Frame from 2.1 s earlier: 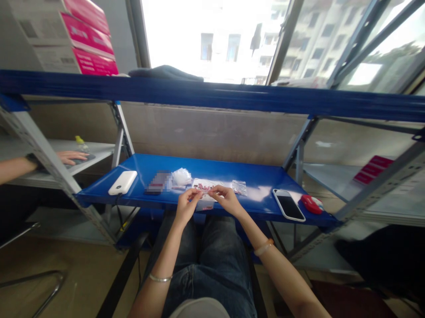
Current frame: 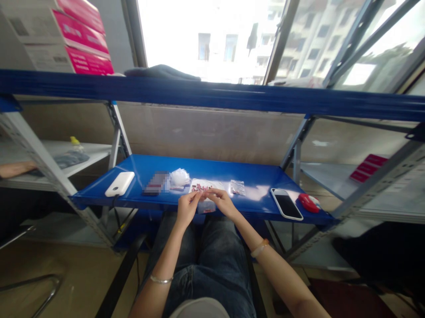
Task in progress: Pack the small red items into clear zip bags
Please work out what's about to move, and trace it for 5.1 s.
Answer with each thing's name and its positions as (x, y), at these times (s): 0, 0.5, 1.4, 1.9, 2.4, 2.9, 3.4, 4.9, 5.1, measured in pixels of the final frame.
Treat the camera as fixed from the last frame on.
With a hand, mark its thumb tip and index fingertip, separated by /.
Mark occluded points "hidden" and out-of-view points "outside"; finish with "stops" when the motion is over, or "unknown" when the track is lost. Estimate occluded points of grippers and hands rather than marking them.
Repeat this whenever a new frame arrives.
clear zip bag with red items: (207, 203) (225, 187) (238, 185) (239, 185) (238, 185) (239, 183) (237, 188) (236, 194) (236, 194)
clear zip bag: hidden hidden hidden hidden hidden hidden hidden (196, 182) (206, 181)
left hand: (203, 192)/(206, 195) (222, 178)/(224, 180) (236, 192)/(237, 193) (236, 192)/(237, 192) (236, 191)/(237, 190) (235, 189)/(239, 184) (180, 185)/(174, 181) (192, 180)/(191, 176) (203, 181)/(200, 174)
right hand: (205, 193)/(203, 196) (229, 181)/(224, 183) (242, 187)/(244, 184) (244, 188)/(244, 184) (243, 189)/(243, 184) (243, 187)/(244, 183) (244, 187)/(245, 183) (200, 182)/(201, 192) (204, 181)/(203, 189)

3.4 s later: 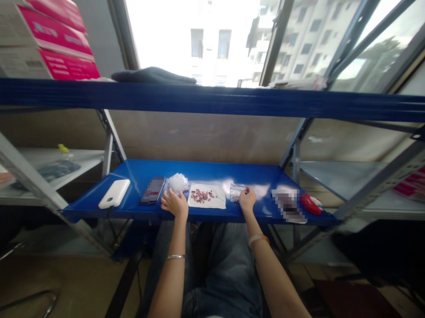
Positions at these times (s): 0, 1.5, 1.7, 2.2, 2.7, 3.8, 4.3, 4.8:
clear zip bag with red items: (238, 192) (239, 201) stops
clear zip bag: hidden (196, 190) (206, 189) (203, 193) (202, 196) (201, 197) (203, 190) (202, 196)
left hand: (179, 191)/(172, 188) (191, 188)/(190, 184) (203, 190)/(200, 181) (202, 194)/(199, 185) (202, 197)/(201, 192) (197, 197)/(198, 198) (203, 198)/(204, 195) (198, 206)/(201, 185)
right hand: (244, 190)/(245, 185) (200, 190)/(201, 200) (204, 189)/(203, 197) (202, 192)/(200, 197) (205, 198)/(202, 201) (203, 200)/(207, 206) (209, 196)/(205, 195) (204, 203)/(205, 192)

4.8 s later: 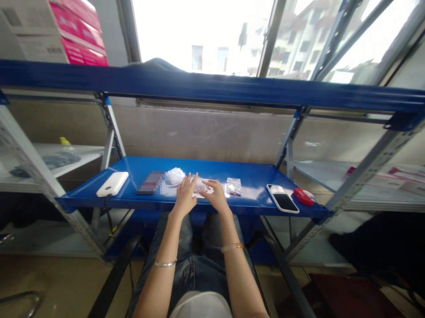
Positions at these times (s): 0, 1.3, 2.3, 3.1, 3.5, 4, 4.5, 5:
clear zip bag: (199, 185) (190, 187) (195, 190) (191, 198) stops
left hand: (195, 194)/(198, 175) (198, 187)/(190, 181) (204, 189)/(205, 187) (194, 185)/(200, 183) (196, 187)/(201, 184) (196, 185)/(200, 182) (192, 184)/(197, 181) (195, 188)/(198, 184)
right hand: (201, 192)/(201, 182) (208, 192)/(208, 189) (206, 183)/(204, 182) (210, 183)/(211, 184) (205, 179)/(204, 179) (207, 183)/(206, 184) (201, 191)/(201, 191) (200, 182)/(199, 181)

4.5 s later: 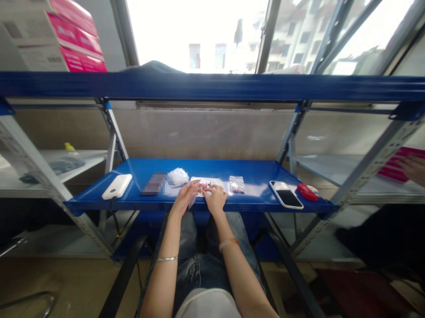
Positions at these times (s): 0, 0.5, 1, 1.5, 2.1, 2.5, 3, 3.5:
right hand: (204, 190)/(204, 191) (202, 182)/(201, 181) (198, 183)/(195, 186) (203, 185)/(202, 186) (200, 191)/(202, 191) (207, 182)/(207, 183) (196, 186)/(196, 184) (207, 180)/(204, 181)

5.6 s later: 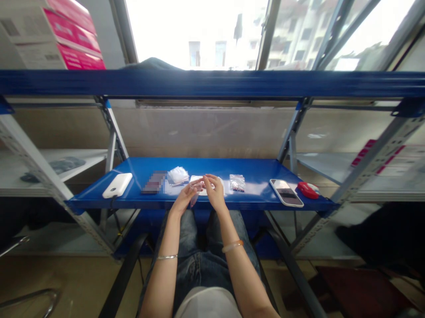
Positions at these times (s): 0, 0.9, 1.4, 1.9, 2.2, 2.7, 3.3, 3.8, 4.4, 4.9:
clear zip bag: (195, 197) (191, 195) (193, 196) (195, 196) (197, 195) (199, 191) stops
left hand: (197, 188)/(200, 180) (191, 182)/(196, 178) (190, 181)/(201, 184) (190, 182)/(204, 186) (194, 182)/(205, 186) (196, 184)/(196, 183) (196, 181)/(195, 182) (199, 183)/(199, 183) (200, 182)/(200, 182) (203, 184)/(202, 183)
right hand: (205, 177)/(200, 180) (205, 188)/(205, 189) (206, 180)/(205, 181) (199, 185)/(198, 185) (201, 185)/(201, 186) (204, 185)/(202, 181) (206, 183)/(206, 180) (206, 183)/(206, 177) (206, 182)/(204, 184) (205, 183)/(204, 186)

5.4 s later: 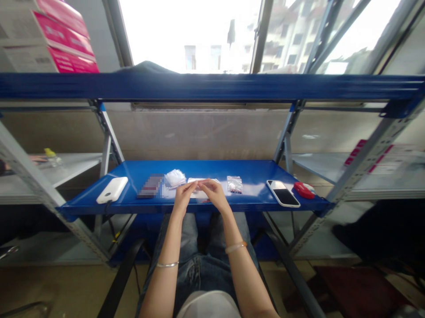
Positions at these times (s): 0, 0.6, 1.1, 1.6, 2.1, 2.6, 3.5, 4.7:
clear zip bag: (201, 193) (203, 193) (200, 190) (234, 188) stops
empty clear zip bag: hidden hidden hidden hidden hidden hidden (175, 184) (202, 187)
left hand: (199, 181)/(201, 181) (200, 182)/(201, 185) (193, 180)/(196, 183) (223, 193)/(221, 186) (237, 203)/(232, 189) (223, 187)/(223, 178) (174, 187)/(174, 182) (203, 185)/(204, 180)
right hand: (200, 184)/(197, 184) (205, 181)/(202, 185) (208, 192)/(204, 192) (241, 188)/(238, 185) (240, 190)/(243, 186) (242, 186)/(247, 183) (196, 192)/(191, 191) (203, 182)/(200, 185)

